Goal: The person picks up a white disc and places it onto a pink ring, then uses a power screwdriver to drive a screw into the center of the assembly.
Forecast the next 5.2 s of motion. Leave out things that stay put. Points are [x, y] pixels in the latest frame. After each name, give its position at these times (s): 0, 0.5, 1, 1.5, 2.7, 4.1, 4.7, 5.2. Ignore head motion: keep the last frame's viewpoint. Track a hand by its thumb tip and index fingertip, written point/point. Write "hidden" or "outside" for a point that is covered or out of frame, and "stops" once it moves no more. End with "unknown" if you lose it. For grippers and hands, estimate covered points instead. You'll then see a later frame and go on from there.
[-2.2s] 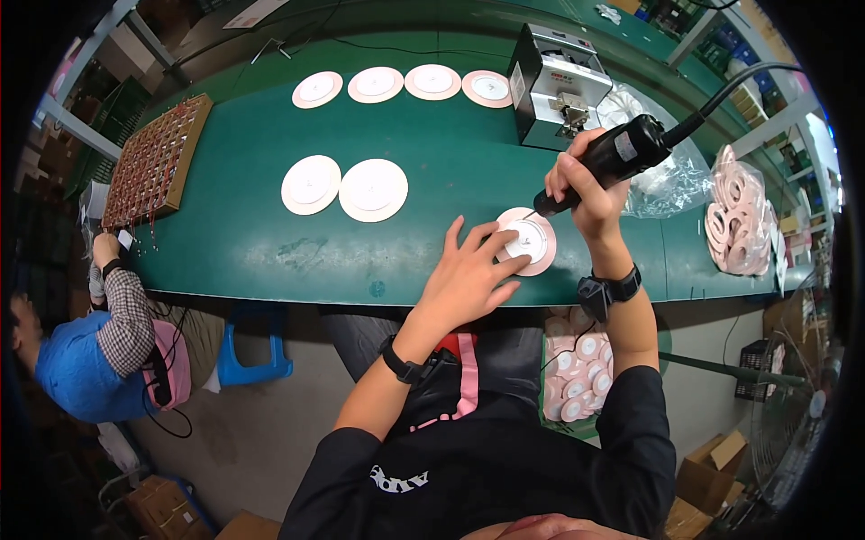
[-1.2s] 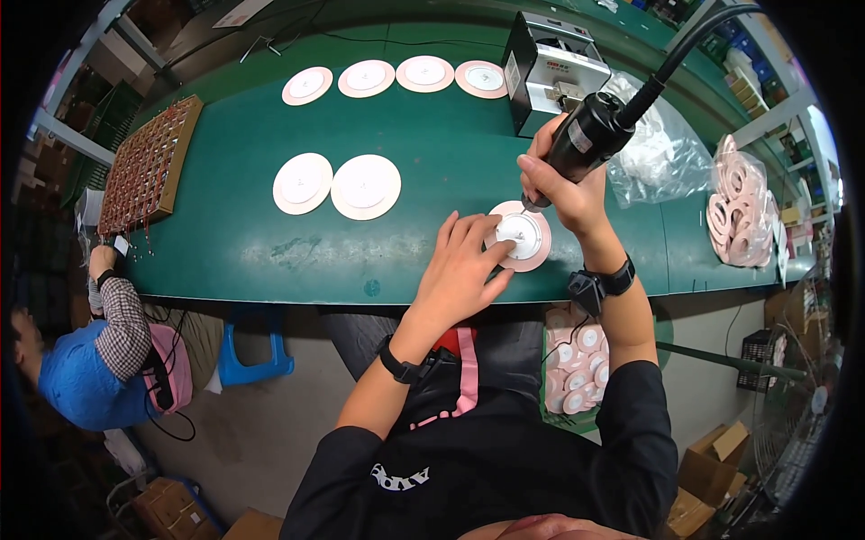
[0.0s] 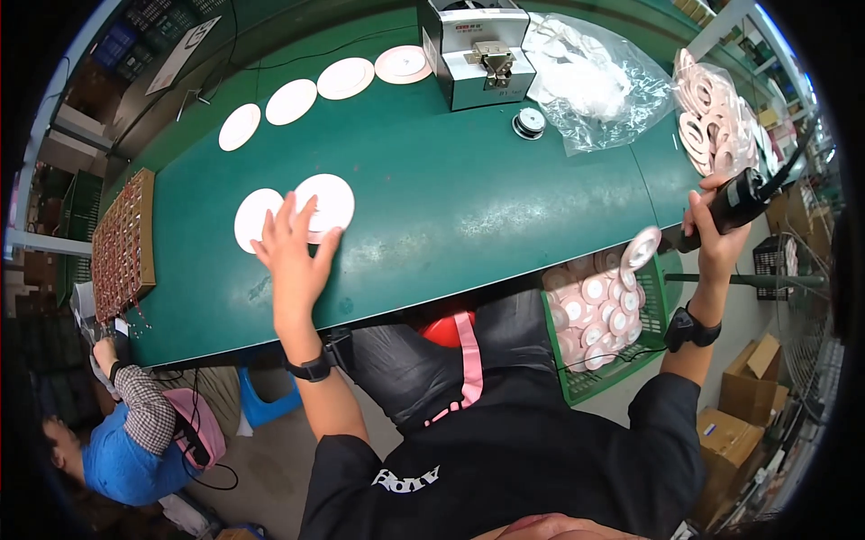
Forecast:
black power screwdriver: [730, 208] [643, 55] outside [599, 139] [526, 117] [619, 140] [594, 126] [586, 116]
white disc in pink ring: [322, 208] [434, 218] [480, 221] [485, 216] [484, 220] [489, 212] stops
white disc in pink ring: [261, 220] [356, 214] [403, 212] [409, 207] stops
left hand: [331, 232]/[308, 206] [446, 254]/[422, 214] [482, 261]/[468, 228] [487, 257]/[479, 223] [485, 263]/[483, 237] [484, 267]/[491, 242] unknown
right hand: [694, 195]/[704, 180] [587, 46]/[592, 22] outside [542, 135]/[554, 97] [462, 153]/[485, 129] [574, 135]/[583, 113] [545, 136]/[562, 126] [543, 134]/[552, 117]

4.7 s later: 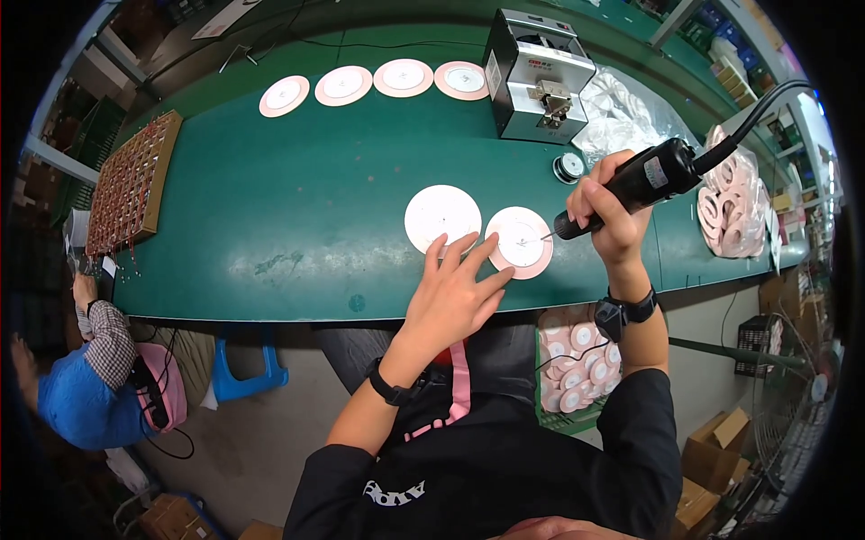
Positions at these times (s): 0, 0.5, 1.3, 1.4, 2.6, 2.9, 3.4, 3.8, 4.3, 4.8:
black power screwdriver: [634, 185] [629, 174] [641, 199] [640, 203] [654, 120] [626, 212] [602, 200] [601, 197] [592, 187] [683, 114]
right hand: [588, 183]/[605, 178] [588, 181]/[598, 168] [606, 204]/[613, 175] [605, 209]/[611, 175] [623, 107]/[626, 90] [573, 208]/[585, 179] [552, 199]/[563, 174] [552, 197]/[565, 175] [539, 192]/[554, 180] [647, 77]/[664, 54]

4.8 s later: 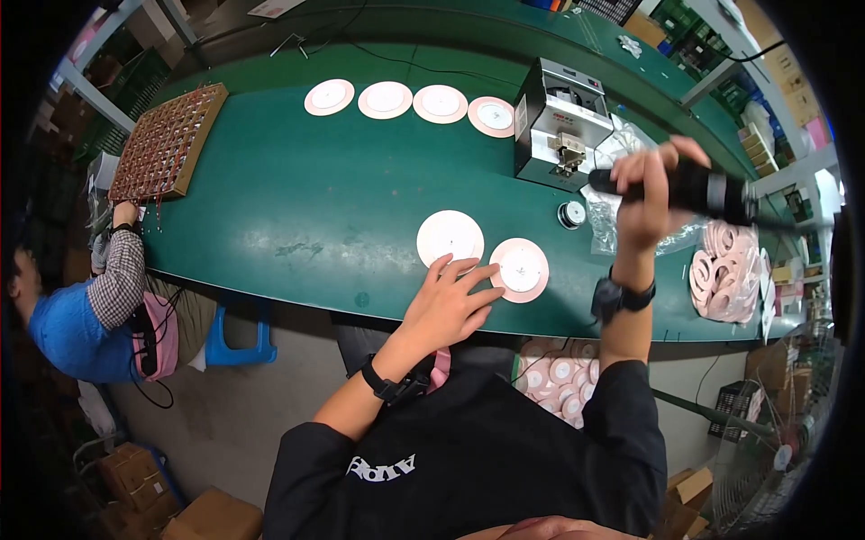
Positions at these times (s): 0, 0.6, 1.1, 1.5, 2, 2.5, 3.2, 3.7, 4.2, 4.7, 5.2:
black power screwdriver: [676, 188] [648, 249] [610, 291] [602, 292] [671, 335] [702, 280] [629, 148] [585, 268] [587, 267] [657, 128] [627, 244]
white disc in pink ring: [450, 242] [450, 242] [450, 242] [450, 242] [450, 242] [453, 241] [487, 263] stops
right hand: [650, 152]/[671, 133] [614, 236]/[631, 212] [563, 279]/[585, 262] [552, 281]/[576, 272] [668, 323]/[678, 307] [697, 256]/[718, 228] [599, 131]/[607, 126] [537, 261]/[557, 243] [535, 265]/[556, 254] [631, 100]/[644, 98] [590, 230]/[609, 207]

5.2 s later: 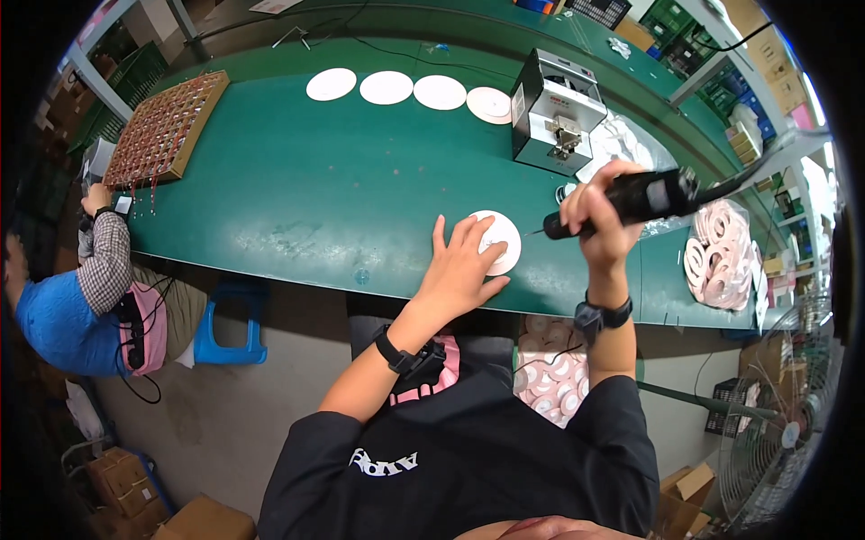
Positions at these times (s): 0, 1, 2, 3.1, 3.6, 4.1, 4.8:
black power screwdriver: [627, 201] [593, 209] [585, 208] [636, 202] [612, 231] [612, 222] [629, 102]
white disc in pink ring: [489, 243] [488, 244] [489, 244] [509, 251] stops
right hand: [591, 190]/[606, 168] [550, 201]/[565, 178] [537, 206]/[558, 194] [603, 184]/[613, 170] [577, 221]/[590, 210] [576, 210]/[589, 207] [599, 89]/[608, 91]

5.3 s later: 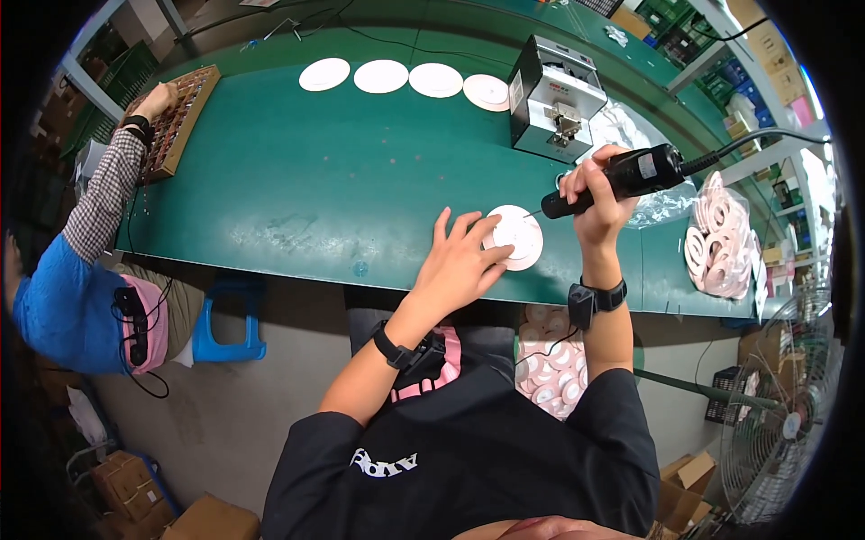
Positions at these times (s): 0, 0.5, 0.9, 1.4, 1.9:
black power screwdriver: [619, 178] [592, 153] [639, 180] [745, 346] [649, 292]
left hand: [500, 268]/[509, 252] [500, 266]/[509, 249] [499, 265]/[505, 248] [522, 248]/[538, 216] [459, 105]/[453, 78]
right hand: [587, 164]/[595, 154] [550, 147]/[562, 147] [615, 161]/[619, 153] [744, 324]/[752, 299] [637, 281]/[639, 259]

